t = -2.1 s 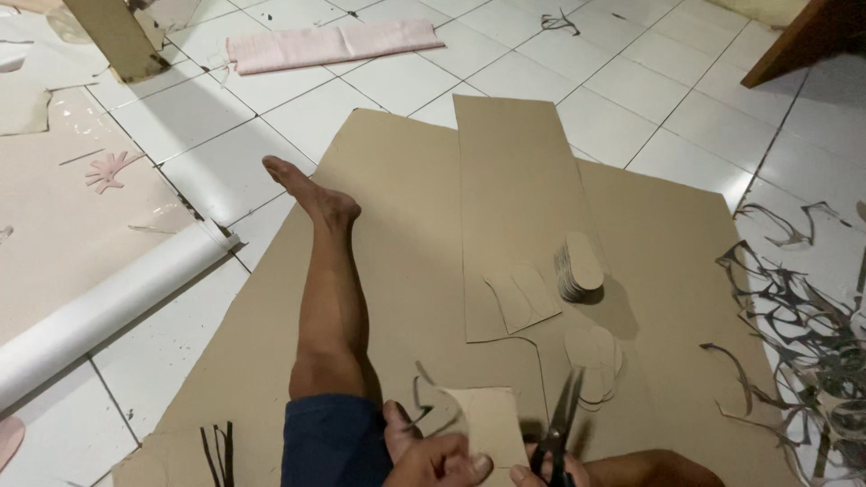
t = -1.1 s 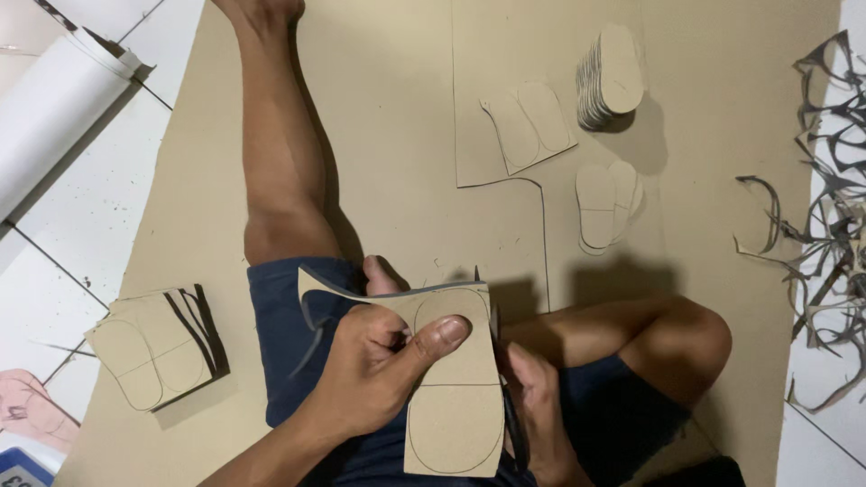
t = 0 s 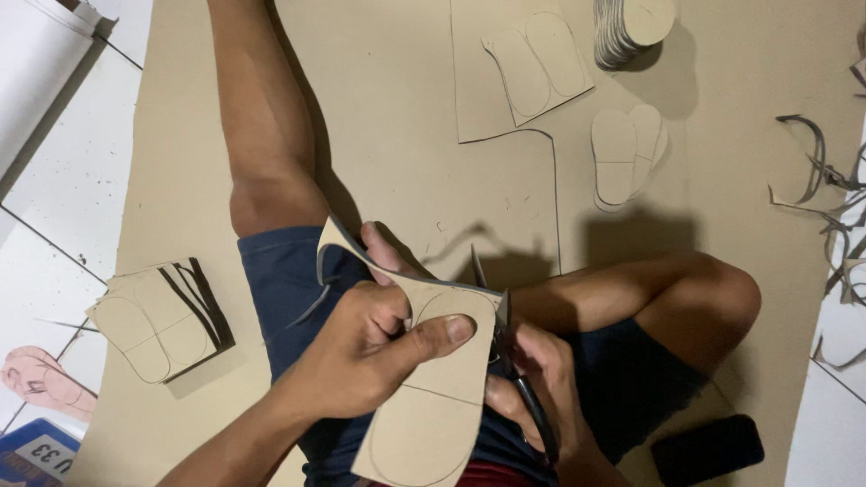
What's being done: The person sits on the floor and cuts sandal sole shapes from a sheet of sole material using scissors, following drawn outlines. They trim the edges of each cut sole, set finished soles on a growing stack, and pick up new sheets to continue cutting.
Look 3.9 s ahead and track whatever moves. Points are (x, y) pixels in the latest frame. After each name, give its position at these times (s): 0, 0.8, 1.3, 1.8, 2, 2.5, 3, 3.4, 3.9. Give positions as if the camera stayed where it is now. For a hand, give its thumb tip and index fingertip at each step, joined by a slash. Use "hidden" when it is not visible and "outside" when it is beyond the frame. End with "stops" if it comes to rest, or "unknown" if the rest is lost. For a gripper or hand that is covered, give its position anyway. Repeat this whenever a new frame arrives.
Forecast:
tan sole piece with gray backing: (433, 387) (369, 379) (378, 321) (376, 328) (374, 323) (377, 306) (382, 283) (380, 264) (412, 274)
black-handled scissors: (505, 358) (489, 368) (497, 347) (503, 360) (501, 358) (498, 357) (496, 355) (481, 354) (493, 363)
left hand: (457, 329)/(472, 332) (432, 345)/(351, 333) (432, 300)/(450, 275) (436, 313)/(455, 300) (431, 311)/(448, 299) (437, 310)/(444, 308) (440, 316)/(447, 315) (417, 298)/(425, 300) (424, 289)/(431, 305)
right hand: (481, 378)/(471, 329) (467, 409)/(467, 378) (481, 382)/(475, 352) (492, 398)/(478, 351) (494, 405)/(479, 352) (503, 410)/(469, 352) (502, 412)/(472, 352) (482, 421)/(467, 378) (472, 408)/(473, 375)

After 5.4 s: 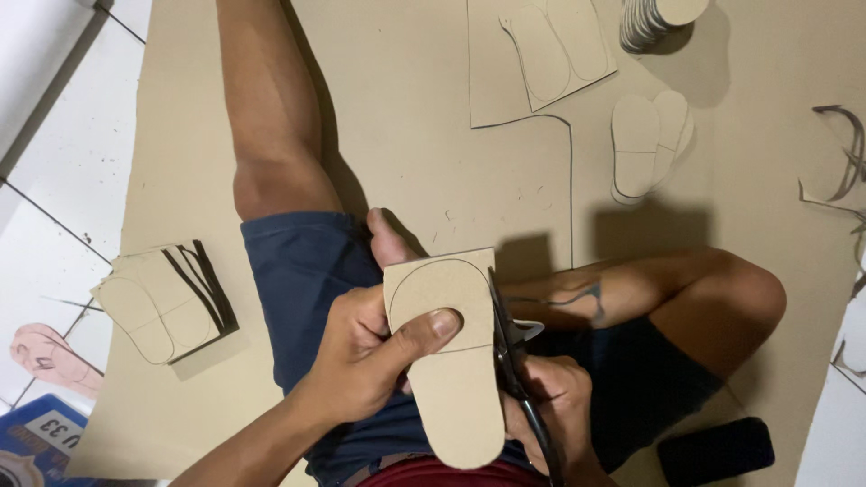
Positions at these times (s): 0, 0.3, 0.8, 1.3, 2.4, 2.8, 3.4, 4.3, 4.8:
tan sole piece with gray backing: (449, 357) (456, 368) (448, 382) (409, 382) (400, 325) (390, 315) (386, 318) (386, 303) (470, 293)
black-handled scissors: (510, 368) (514, 365) (525, 384) (503, 361) (520, 363) (511, 356) (501, 371) (512, 360) (550, 307)
left hand: (448, 317)/(471, 315) (460, 320)/(482, 307) (462, 333)/(481, 330) (441, 340)/(462, 337) (446, 312)/(470, 303) (445, 315)/(459, 317) (436, 339)/(445, 324) (427, 338)/(446, 312) (455, 290)/(471, 265)
right hand: (482, 385)/(483, 380) (486, 375)/(483, 355) (488, 386)/(480, 347) (479, 397)/(492, 386) (513, 407)/(487, 351) (508, 413)/(496, 379) (488, 424)/(479, 370) (484, 402)/(489, 393) (508, 332)/(493, 323)

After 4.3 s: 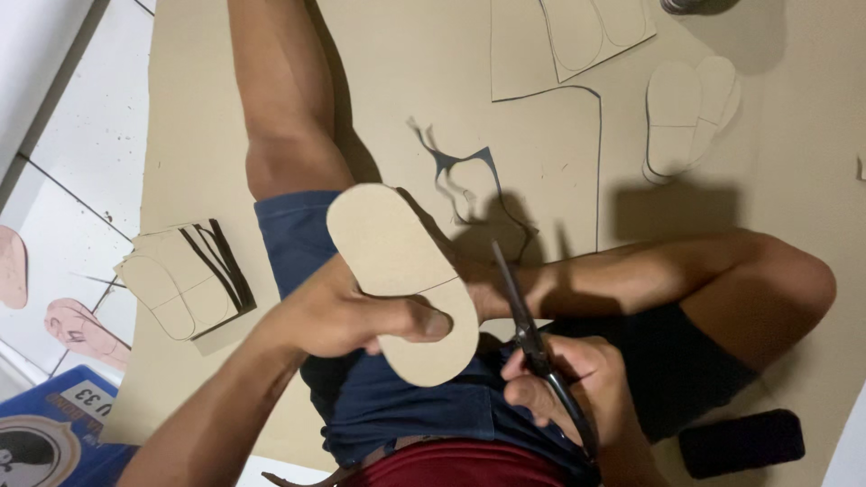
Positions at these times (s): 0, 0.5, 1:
tan sole piece with gray backing: (402, 285) (490, 275) (488, 266)
black-handled scissors: (533, 345) (575, 291) (545, 337)
left hand: (445, 323)/(465, 296) (475, 273)/(491, 246) (468, 268)/(484, 254)
right hand: (503, 388)/(508, 377) (530, 317)/(513, 306) (505, 324)/(505, 311)

